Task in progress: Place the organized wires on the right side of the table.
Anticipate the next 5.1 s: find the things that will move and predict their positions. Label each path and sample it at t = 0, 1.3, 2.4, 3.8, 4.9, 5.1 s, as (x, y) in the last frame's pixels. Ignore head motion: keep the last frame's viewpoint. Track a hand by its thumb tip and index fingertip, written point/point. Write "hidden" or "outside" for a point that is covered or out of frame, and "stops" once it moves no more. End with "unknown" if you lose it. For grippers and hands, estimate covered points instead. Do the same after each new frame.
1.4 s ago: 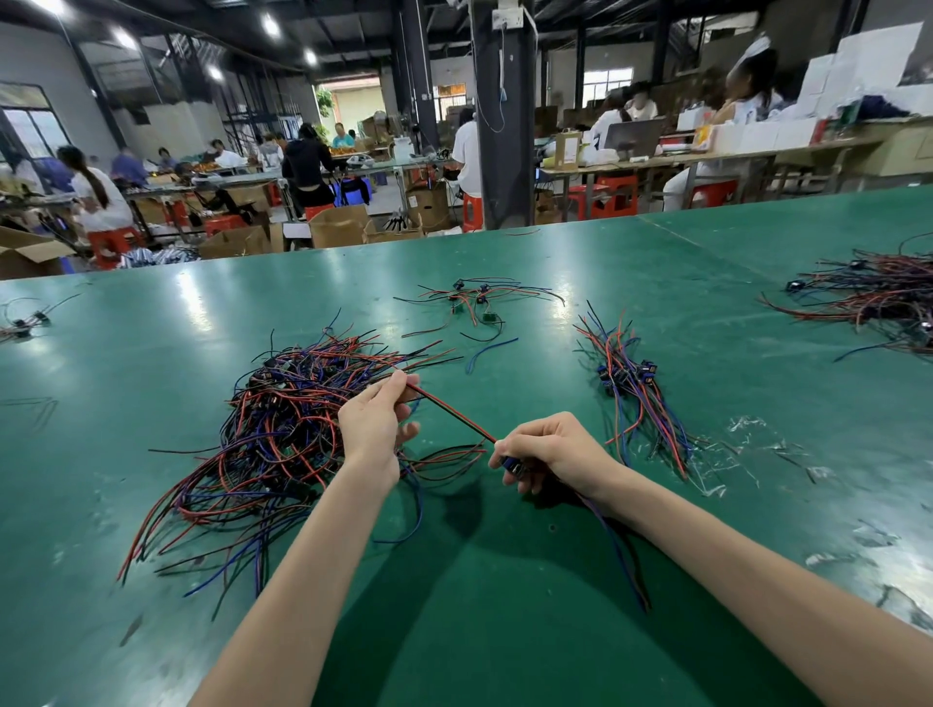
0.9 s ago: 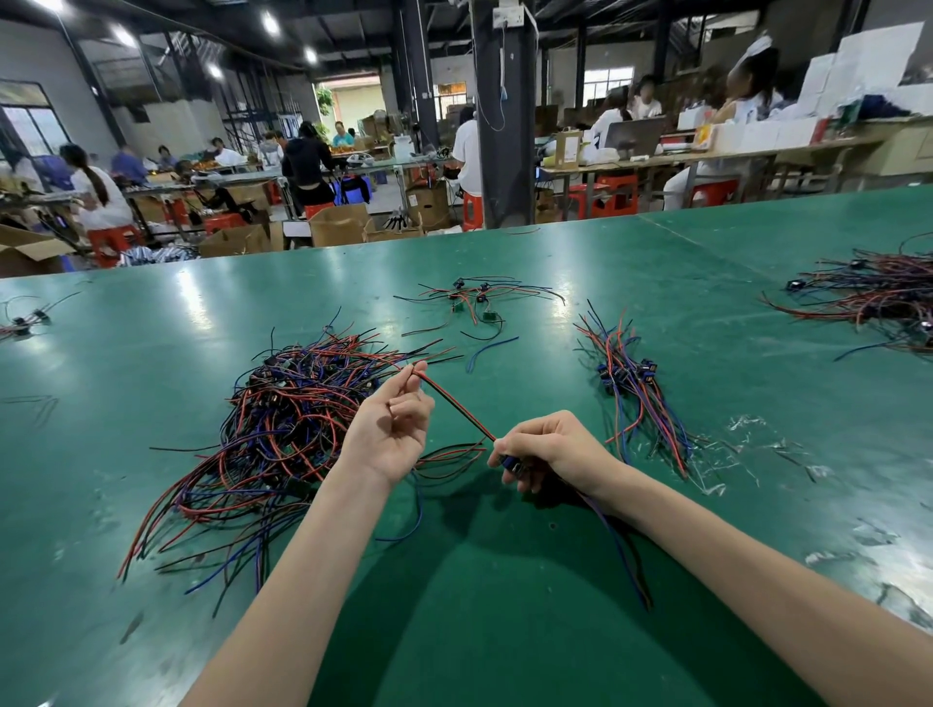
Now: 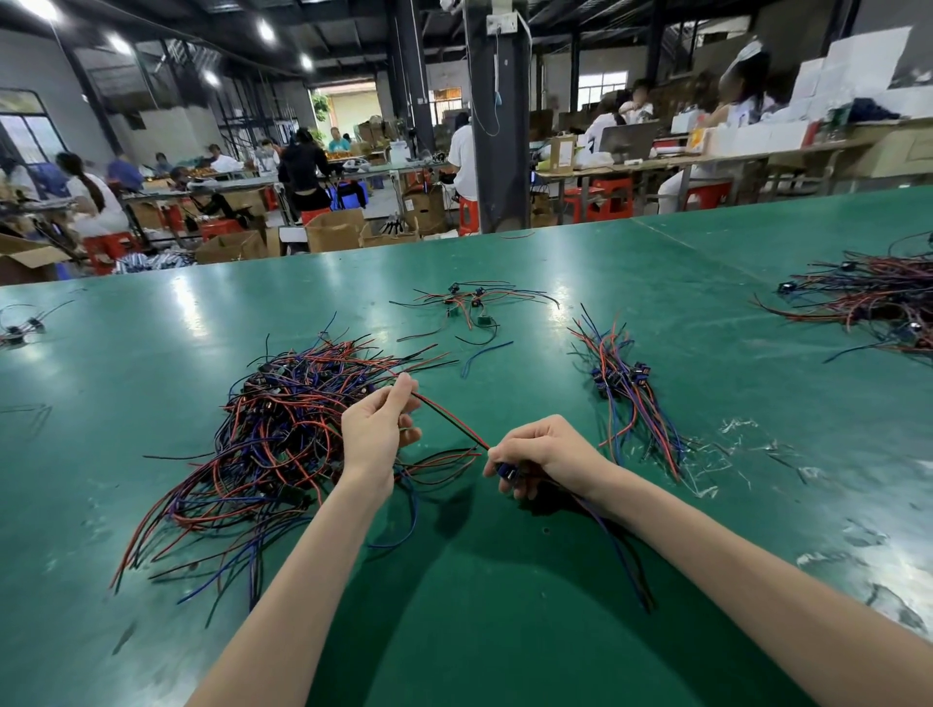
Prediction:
wire harness with small blue-black module: (506, 471) (516, 415) (505, 410) (513, 409) (522, 397) (517, 401)
left hand: (406, 376)/(419, 388) (537, 443)/(546, 448) (515, 436)/(529, 449) (521, 445)/(527, 463) (530, 427)/(547, 447) (530, 433)/(543, 452)
right hand: (490, 455)/(489, 474) (512, 396)/(498, 401) (508, 431)/(498, 400) (508, 433)/(513, 437) (521, 419)/(520, 423) (515, 425)/(513, 428)

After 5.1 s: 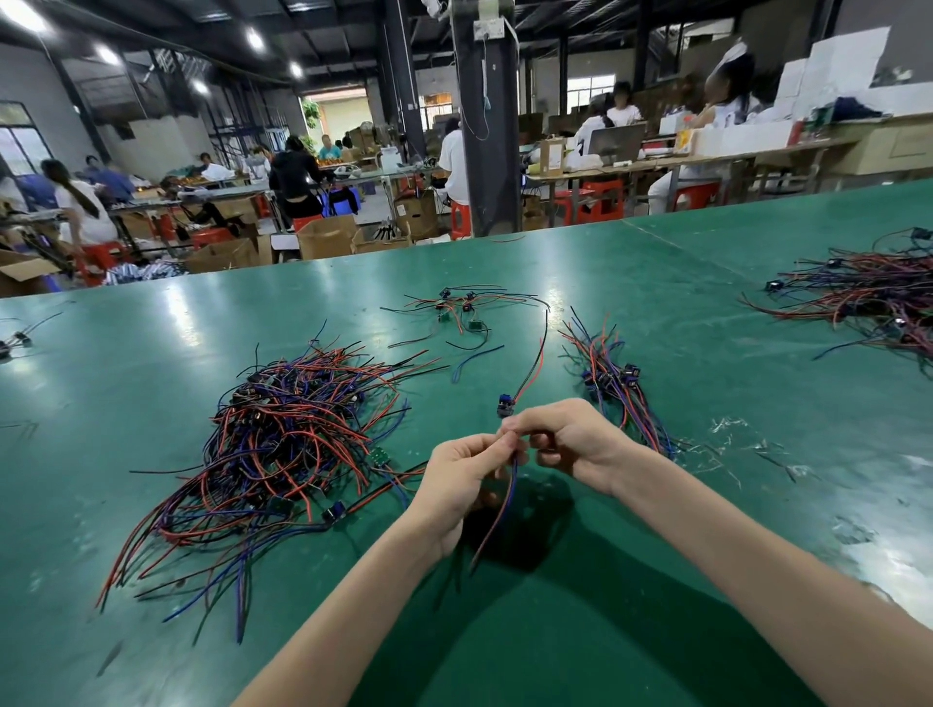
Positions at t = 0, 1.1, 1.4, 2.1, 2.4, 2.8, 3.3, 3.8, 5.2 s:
wire harness with small blue-black module: (506, 405) (548, 386) (551, 383) (557, 383) (559, 386) (562, 388) (537, 379) (499, 410) (613, 376)
left hand: (519, 437)/(532, 456) (549, 452)/(551, 461) (545, 456)/(553, 459) (550, 456)/(554, 478) (558, 468)/(558, 486) (557, 468)/(556, 493) (525, 429)/(557, 487) (516, 441)/(525, 449) (573, 486)/(590, 497)
right hand: (505, 430)/(502, 433) (543, 403)/(549, 402) (546, 399)/(553, 398) (556, 399)/(560, 401) (556, 403)/(563, 404) (558, 404)/(563, 404) (533, 397)/(535, 398) (502, 432)/(500, 433) (620, 367)/(622, 380)

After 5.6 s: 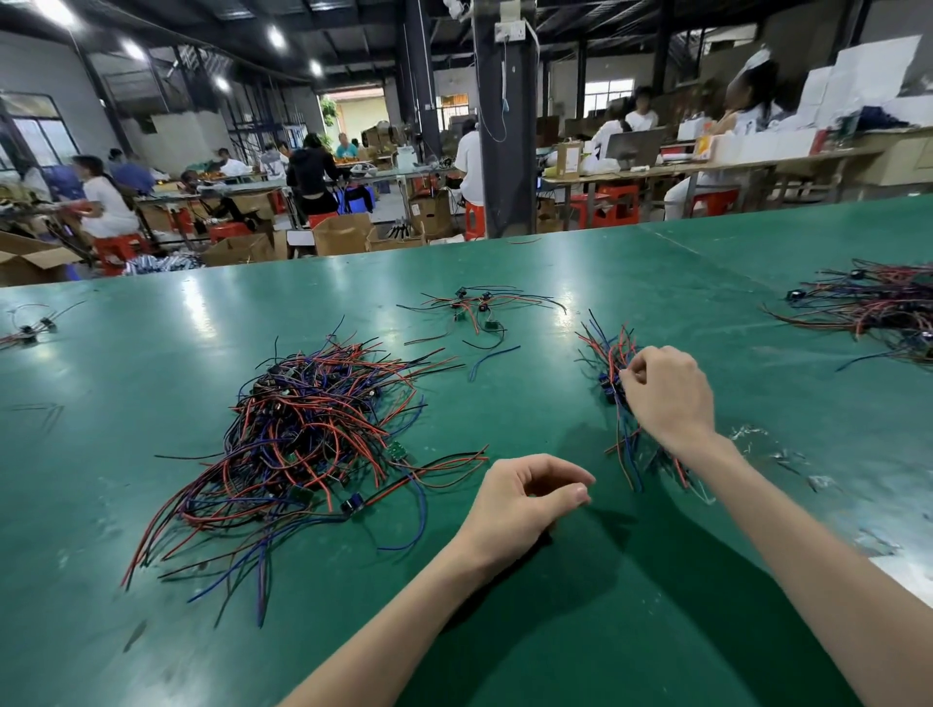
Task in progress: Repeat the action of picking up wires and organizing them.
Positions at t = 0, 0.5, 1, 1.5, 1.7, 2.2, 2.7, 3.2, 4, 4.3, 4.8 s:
wire harness with small blue-black module: hidden hidden (435, 464) (446, 406) (459, 411) (477, 409) (459, 391) (429, 381) (335, 356) (340, 357) (352, 361)
single loose red wire: hidden hidden hidden hidden hidden hidden (441, 542) (485, 587) (498, 459) (502, 423) (513, 419)
left hand: (584, 492)/(593, 485) (553, 466)/(550, 473) (414, 441)/(402, 435) (459, 401)/(450, 380) (469, 409)/(462, 381) (468, 404)/(470, 388) (455, 396)/(473, 383) (431, 385)/(426, 369) (332, 356)/(347, 343) (335, 358)/(351, 348) (351, 359)/(367, 349)
right hand: (630, 365)/(636, 373) (551, 413)/(553, 414) (549, 422)/(550, 425) (529, 423)/(530, 430) (514, 430)/(513, 437) (509, 420)/(509, 433) (500, 426)/(491, 440) (482, 474)/(481, 469) (477, 492)/(481, 482) (501, 439)/(513, 429) (528, 428)/(526, 423)

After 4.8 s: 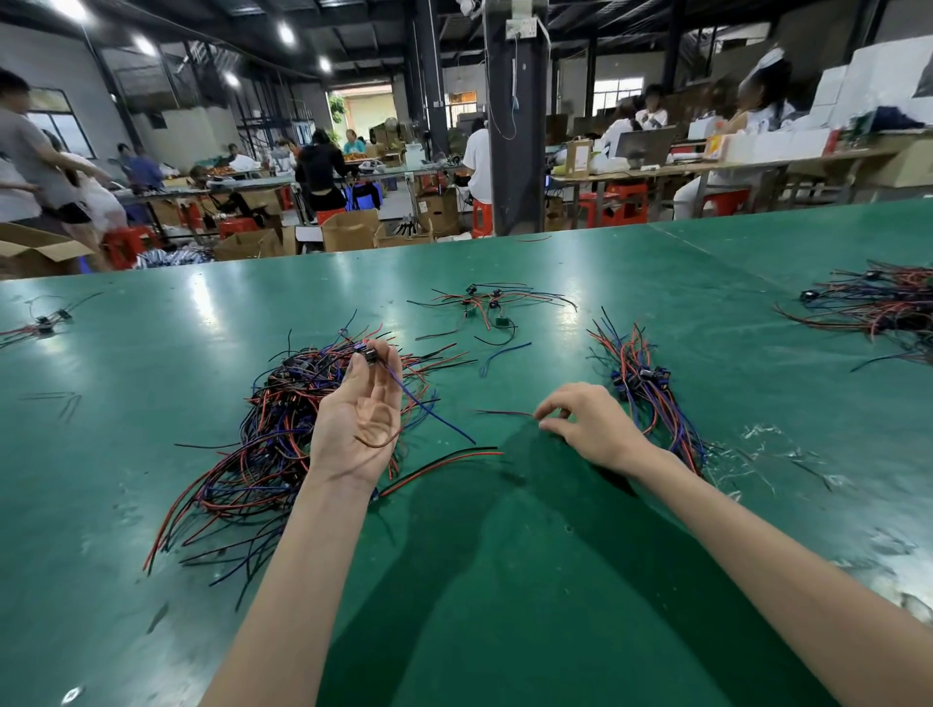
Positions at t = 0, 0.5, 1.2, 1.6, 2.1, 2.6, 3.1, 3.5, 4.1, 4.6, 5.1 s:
wire harness with small blue-black module: (369, 354) (385, 361) (500, 411) (493, 439) (509, 444) (520, 453) (527, 461) (526, 457) (526, 469) (530, 467) (531, 460)
left hand: (368, 352)/(384, 343) (385, 362)/(394, 349) (500, 418)/(514, 403) (492, 415)/(501, 407) (502, 418)/(497, 424) (509, 414)/(512, 427) (516, 427)/(512, 441) (472, 391)/(469, 414) (426, 392)/(424, 400) (410, 374)/(416, 394) (517, 431)/(521, 444)
right hand: (540, 424)/(538, 419) (513, 419)/(528, 384) (502, 422)/(508, 432) (495, 451)/(496, 454) (493, 423)/(492, 446) (504, 431)/(501, 450) (512, 441)/(516, 466) (514, 441)/(508, 465) (512, 457)/(510, 480) (519, 456)/(515, 478) (517, 438)/(518, 462)

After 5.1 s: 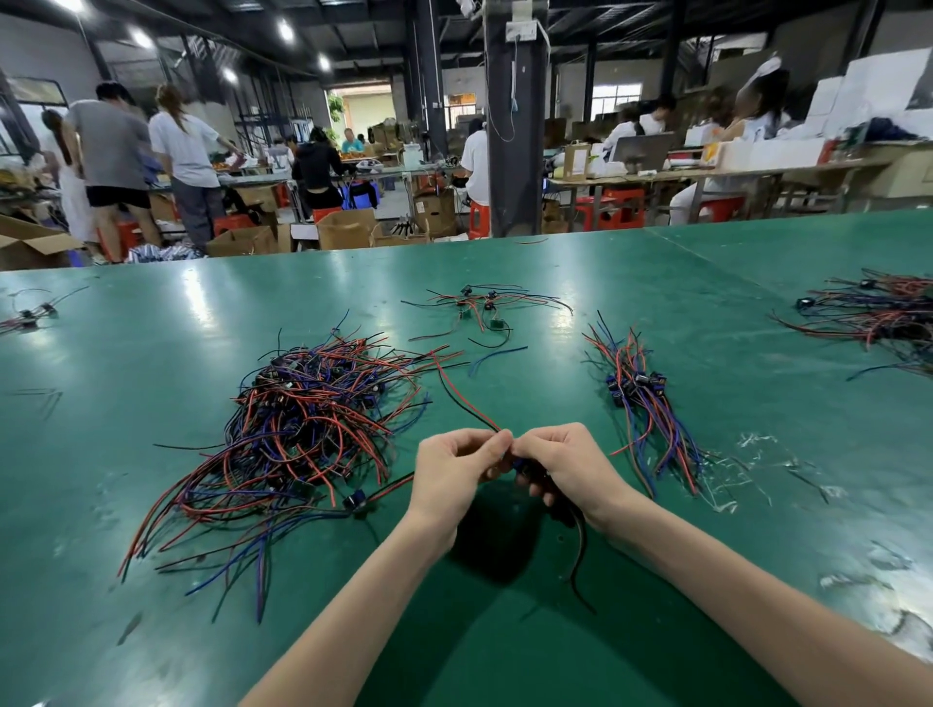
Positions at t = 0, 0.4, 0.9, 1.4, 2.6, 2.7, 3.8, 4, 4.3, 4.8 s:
left hand: (509, 437)/(513, 450) (506, 440)/(503, 451) (447, 409)/(444, 418) (390, 390)/(398, 406) (489, 416)/(499, 428) (471, 405)/(480, 415) (412, 391)/(420, 397) (413, 390)/(420, 392) (418, 398)/(424, 401) (423, 402)/(426, 407)
right hand: (509, 443)/(510, 469) (502, 451)/(509, 485) (504, 461)/(501, 487) (515, 455)/(514, 483) (503, 440)/(504, 470) (503, 447)/(501, 472) (508, 453)/(521, 479) (509, 453)/(523, 478) stops

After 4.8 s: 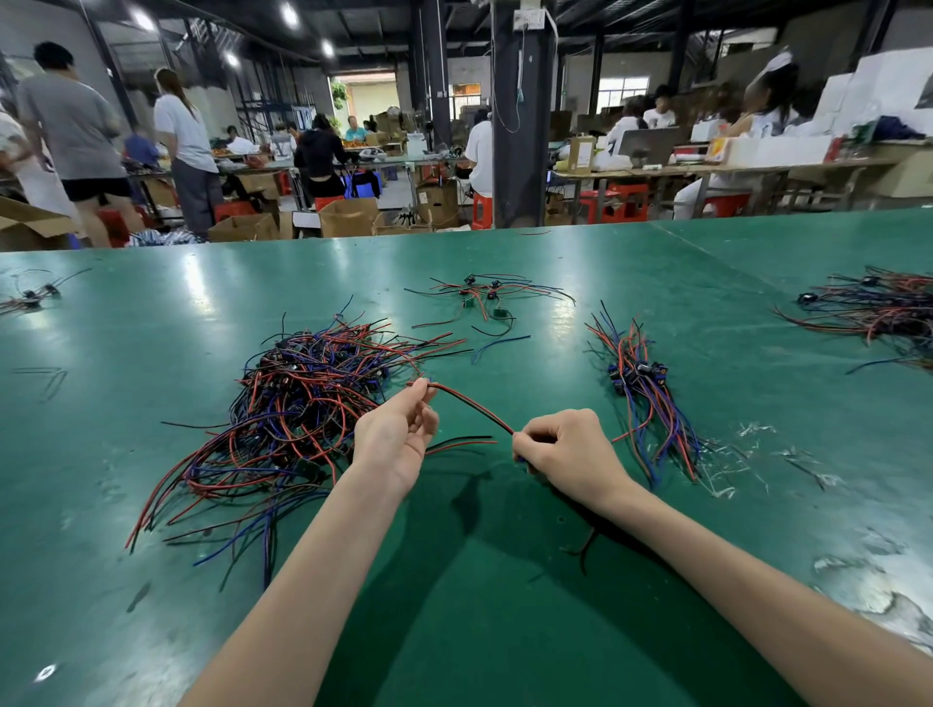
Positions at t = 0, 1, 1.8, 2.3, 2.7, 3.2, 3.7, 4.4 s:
wire harness with small blue-black module: (520, 443) (523, 453) (519, 466) (516, 470) (515, 460) (524, 419) (529, 406) (519, 400)
left hand: (428, 385)/(431, 390) (479, 384)/(489, 391) (412, 371)/(412, 375) (409, 366)/(411, 370) (425, 363)/(438, 371) (513, 410)/(532, 429) (542, 429)/(555, 435) (535, 434)/(552, 435)
right hand: (518, 436)/(531, 461) (517, 437)/(513, 460) (501, 452)/(499, 477) (498, 457)/(496, 482) (499, 441)/(488, 462) (517, 400)/(509, 413) (525, 390)/(518, 395) (513, 413)/(512, 430)

